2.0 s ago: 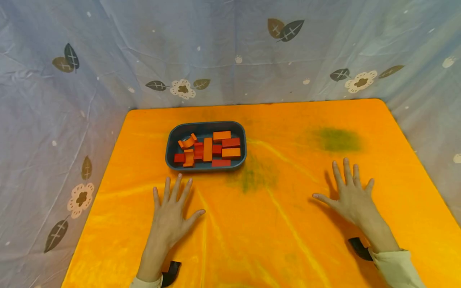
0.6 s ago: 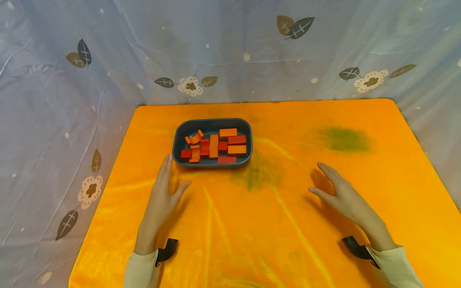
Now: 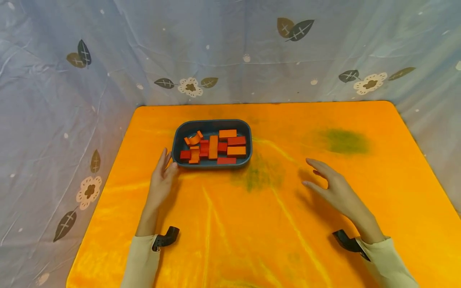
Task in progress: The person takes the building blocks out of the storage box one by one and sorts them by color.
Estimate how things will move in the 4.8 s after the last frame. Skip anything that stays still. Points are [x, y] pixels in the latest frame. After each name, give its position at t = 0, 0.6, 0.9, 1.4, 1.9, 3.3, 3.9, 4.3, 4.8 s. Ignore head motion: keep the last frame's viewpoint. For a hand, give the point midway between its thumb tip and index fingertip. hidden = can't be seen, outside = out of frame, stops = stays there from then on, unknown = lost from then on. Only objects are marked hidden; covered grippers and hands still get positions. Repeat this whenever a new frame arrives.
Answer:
orange rectangular block: [236, 150] [236, 150] [236, 150] [236, 150] [232, 151] [233, 144] [269, 125] [270, 130] [269, 135]
right hand: [308, 172] [277, 159] [260, 153] [240, 149] [238, 150] [239, 142] [276, 124] [277, 130] [276, 133]

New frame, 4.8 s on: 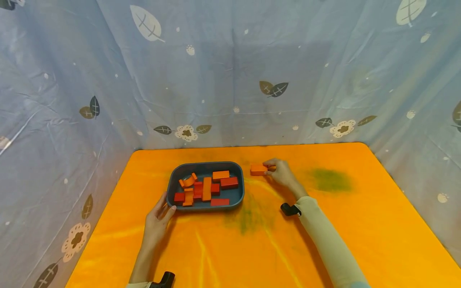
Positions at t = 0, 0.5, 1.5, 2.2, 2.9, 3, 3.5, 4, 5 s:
orange rectangular block: [220, 175] [220, 175] [220, 175] [219, 177] [222, 171] [223, 170] [250, 163] [273, 162] [280, 170]
right hand: [265, 169] [266, 167] [225, 172] [226, 178] [225, 170] [228, 168] [257, 161] [280, 162] [287, 170]

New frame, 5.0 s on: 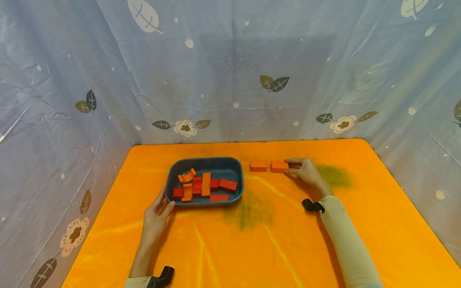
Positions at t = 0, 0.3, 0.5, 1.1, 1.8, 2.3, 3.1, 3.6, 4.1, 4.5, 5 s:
long flat orange block: [206, 184] [206, 184] [206, 184] [206, 184] [206, 184] [206, 184] [205, 185] [210, 173] [219, 164] [248, 158] [281, 155]
right hand: [287, 166] [287, 162] [280, 158] [250, 162] [214, 170] [212, 169] [205, 176] [212, 167] [224, 160] [258, 152] [293, 153]

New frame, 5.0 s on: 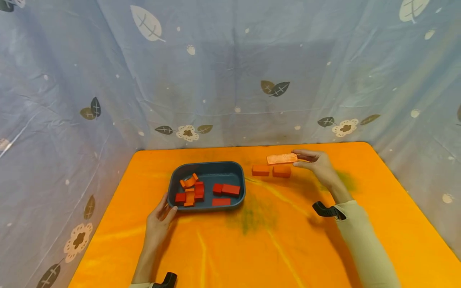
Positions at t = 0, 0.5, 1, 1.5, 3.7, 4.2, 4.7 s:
long flat orange block: [282, 158] [309, 165] [314, 171] [315, 173] hidden [309, 175] [309, 175]
right hand: [295, 156] [322, 165] [328, 172] [329, 173] [284, 166] [234, 168] [200, 184]

